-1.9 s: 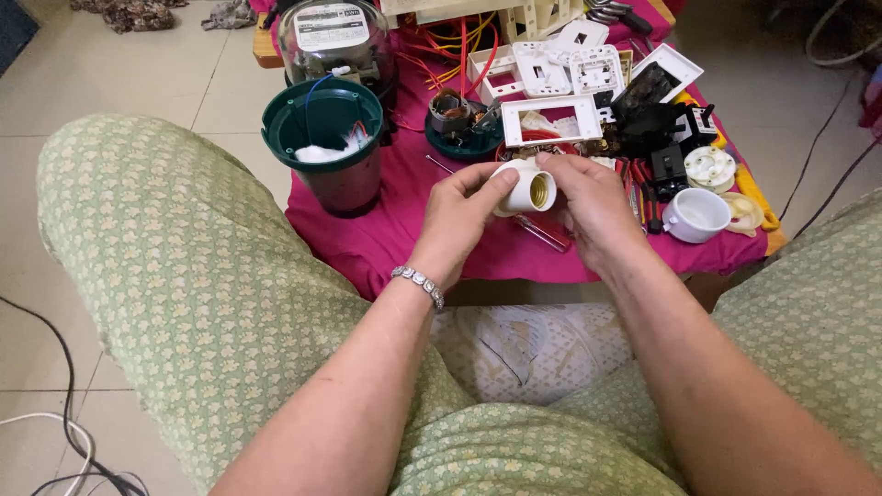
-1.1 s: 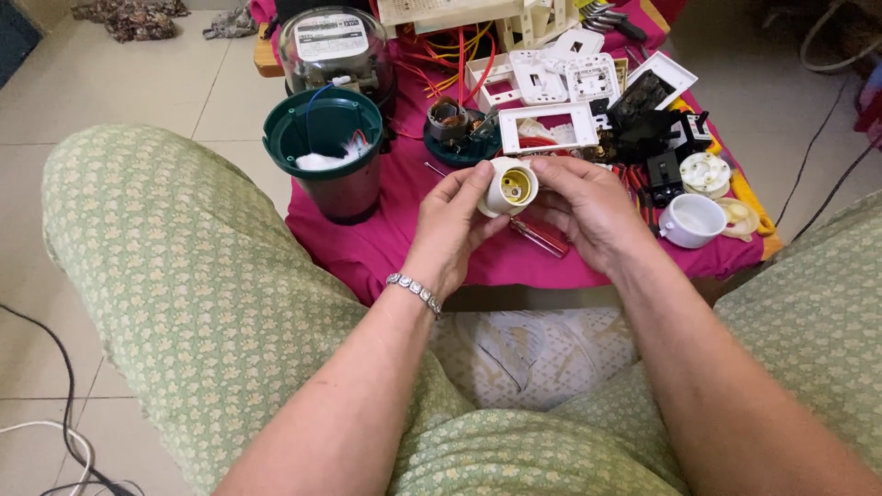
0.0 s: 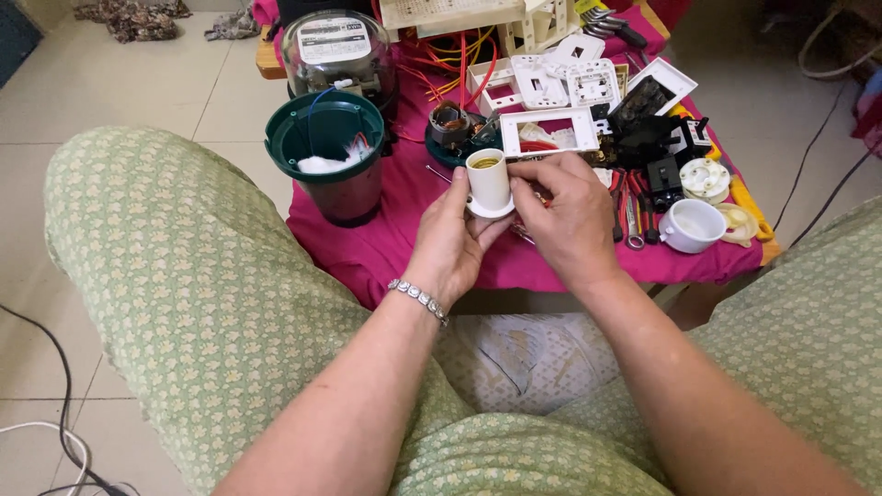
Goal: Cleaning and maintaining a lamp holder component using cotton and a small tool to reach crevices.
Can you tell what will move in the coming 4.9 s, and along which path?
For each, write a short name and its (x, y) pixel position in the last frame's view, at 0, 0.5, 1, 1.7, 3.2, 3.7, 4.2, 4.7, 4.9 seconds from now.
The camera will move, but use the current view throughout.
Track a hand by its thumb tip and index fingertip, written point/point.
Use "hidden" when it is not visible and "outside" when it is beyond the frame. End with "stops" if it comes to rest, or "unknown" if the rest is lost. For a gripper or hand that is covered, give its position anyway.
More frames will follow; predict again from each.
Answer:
white plastic lamp holder: (489, 185) (497, 192) (481, 180) (469, 174) (494, 188) (501, 213) (478, 194) (489, 198) (501, 201)
left hand: (459, 163)/(480, 177) (469, 169)/(484, 184) (448, 162)/(466, 173) (436, 158)/(453, 169) (466, 165)/(482, 178) (484, 175)/(492, 196) (456, 165)/(470, 178) (464, 167)/(482, 182) (479, 174)/(487, 191)
right hand: (516, 184)/(509, 170) (523, 188)/(514, 175) (506, 197)/(506, 189) (499, 197)/(495, 187) (518, 186)/(517, 174) (515, 195)/(506, 182) (509, 198)/(505, 187) (520, 194)/(513, 182) (522, 190)/(517, 179)

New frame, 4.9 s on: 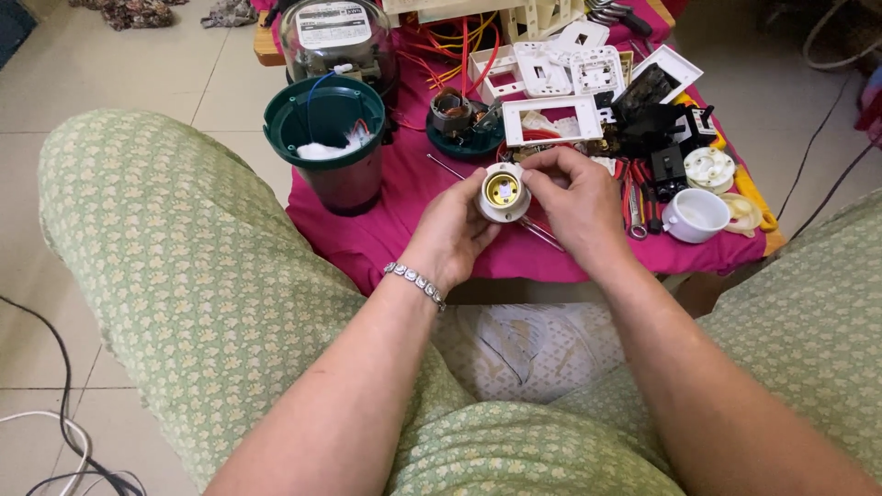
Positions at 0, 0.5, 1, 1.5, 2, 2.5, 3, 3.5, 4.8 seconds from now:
white plastic lamp holder: (503, 193) (480, 164) (497, 179) (490, 162) (504, 179) (504, 175) (506, 175) (502, 175) (508, 164)
small cotton wad: hidden hidden (524, 163) (517, 169) (523, 160) (507, 160) (515, 159) hidden hidden
left hand: (481, 165)/(489, 182) (450, 148)/(456, 159) (468, 156)/(487, 170) (456, 147)/(474, 151) (483, 156)/(495, 152) (496, 161)/(501, 144) (496, 164)/(496, 145) (499, 165)/(499, 146) (497, 157)/(501, 136)
right hand: (524, 181)/(520, 170) (505, 186)/(503, 174) (527, 167)/(524, 157) (526, 170)/(523, 157) (528, 167)/(525, 156) (518, 166)/(513, 154) (526, 167)/(519, 155) (513, 174)/(508, 160) (552, 167)/(546, 154)

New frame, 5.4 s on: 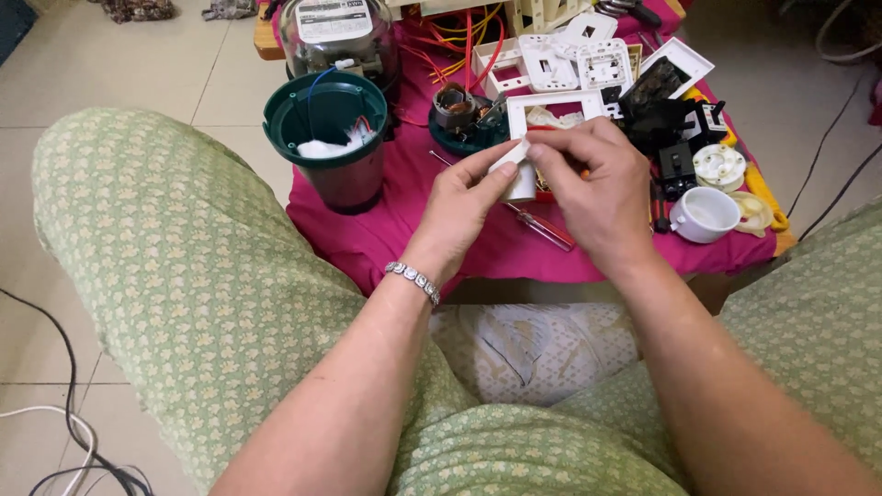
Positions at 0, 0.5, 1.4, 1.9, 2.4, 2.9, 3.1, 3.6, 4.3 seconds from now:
white plastic lamp holder: (517, 172) (527, 172) (523, 191) (510, 196) (512, 191) (518, 187) (514, 192) (529, 187) (501, 186)
small cotton wad: (525, 145) (545, 133) (528, 150) (514, 158) (522, 156) (535, 149) (515, 157) (511, 156) (505, 155)
left hand: (515, 172)/(517, 145) (525, 175)/(528, 148) (535, 200)/(526, 166) (520, 191)/(510, 175) (518, 189)/(507, 170) (523, 189)/(514, 169) (522, 191)/(514, 170) (535, 186)/(522, 166) (522, 184)/(513, 165)
right hand: (534, 152)/(530, 134) (559, 142)/(552, 131) (542, 156)/(540, 148) (524, 166)/(519, 158) (531, 164)/(529, 157) (546, 158)/(542, 154) (523, 167)/(523, 160) (552, 141)/(547, 141) (512, 163)/(514, 155)

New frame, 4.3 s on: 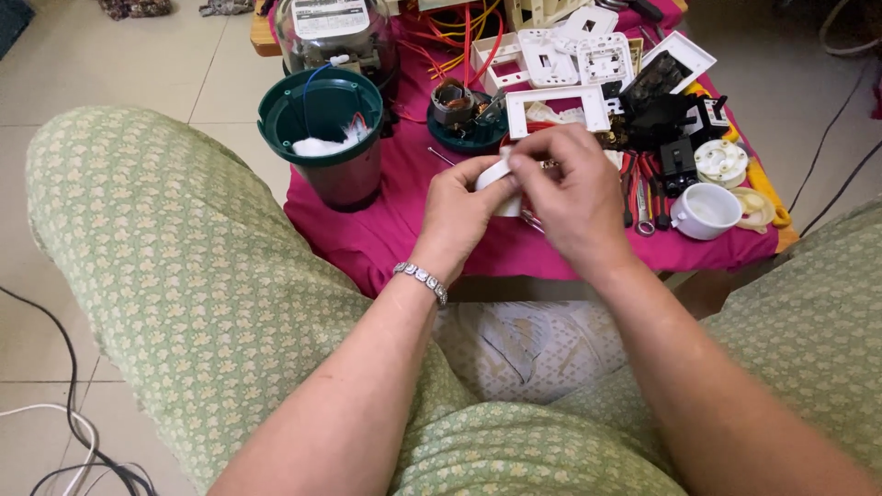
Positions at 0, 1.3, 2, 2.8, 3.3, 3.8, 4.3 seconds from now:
white plastic lamp holder: (502, 185) (508, 186) (522, 180) (519, 185) (525, 180) stops
small cotton wad: (506, 153) (514, 150) (542, 146) (528, 147) (540, 146) (529, 145) (543, 143)
right hand: (512, 161)/(514, 153) (525, 158)/(523, 155) (555, 146)/(549, 150) (536, 153)/(535, 152) (547, 144)/(541, 147) (536, 151)/(533, 148) (548, 148)/(545, 151)

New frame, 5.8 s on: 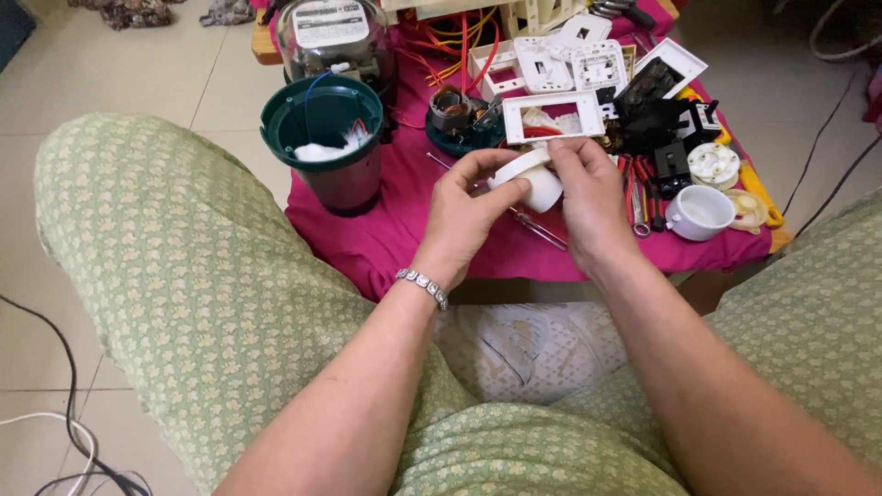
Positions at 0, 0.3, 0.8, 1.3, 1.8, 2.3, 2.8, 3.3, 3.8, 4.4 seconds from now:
white plastic lamp holder: (529, 179) (519, 180) (515, 178) (503, 181) (516, 178) (508, 186) (502, 186) (486, 189) (499, 191) (495, 191)
small cotton wad: (542, 145) (529, 146) (526, 146) (502, 161) (532, 146) (522, 155) (506, 161) (491, 168) (506, 162) hidden
left hand: (528, 188)/(516, 158) (533, 185)/(516, 170) (519, 184)/(510, 164) (510, 184)/(505, 165) (518, 186)/(509, 166) (516, 190)/(508, 170) (509, 189)/(504, 170) (502, 183)/(499, 177) (507, 188)/(504, 177) (505, 190)/(500, 179)
right hand: (562, 143)/(552, 150) (538, 146)/(536, 149) (533, 157)/(533, 155) (506, 171)/(507, 163) (537, 155)/(538, 155) (529, 163)/(533, 162) (517, 169)/(522, 169) (493, 176)/(498, 173) (510, 169)/(515, 168) (507, 180)/(512, 180)

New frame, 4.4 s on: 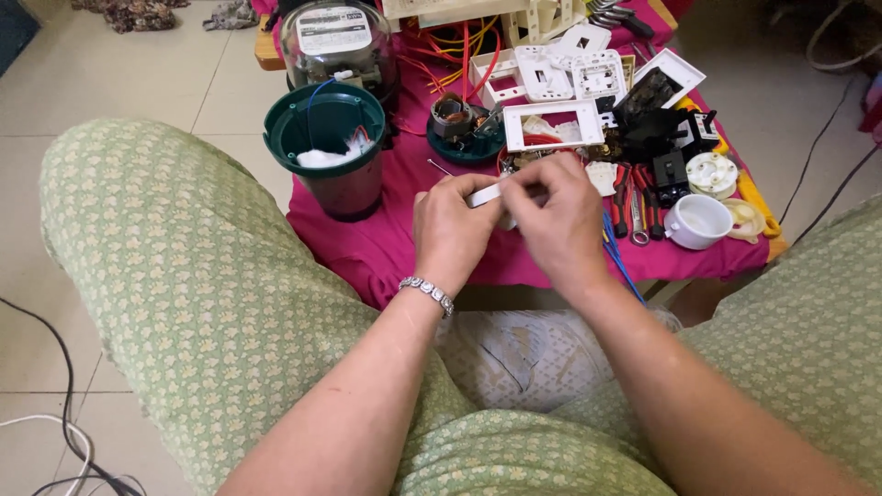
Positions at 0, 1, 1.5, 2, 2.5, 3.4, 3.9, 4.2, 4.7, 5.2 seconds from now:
white plastic lamp holder: (492, 200) (500, 204) (508, 197) (515, 198) (512, 191) (523, 186) (508, 180) (490, 185) (509, 181) (513, 179)
small cotton wad: hidden hidden hidden (523, 164) (519, 162) (549, 155) hidden hidden hidden hidden
left hand: (502, 199)/(497, 188) (506, 205)/(501, 191) (511, 202)/(504, 184) (516, 204)/(510, 183) (517, 199)/(507, 177) (518, 192)/(507, 169) (510, 190)/(493, 158) (506, 188)/(489, 170) (505, 174)/(504, 160) (508, 174)/(504, 161)
right hand: (504, 189)/(509, 189) (515, 181)/(521, 183) (526, 177)/(526, 182) (528, 168)/(528, 174) (525, 169)/(529, 167) (556, 159)/(553, 162) (539, 179)/(533, 173) (516, 191)/(508, 179) (536, 175)/(539, 168) (539, 161)/(539, 165)

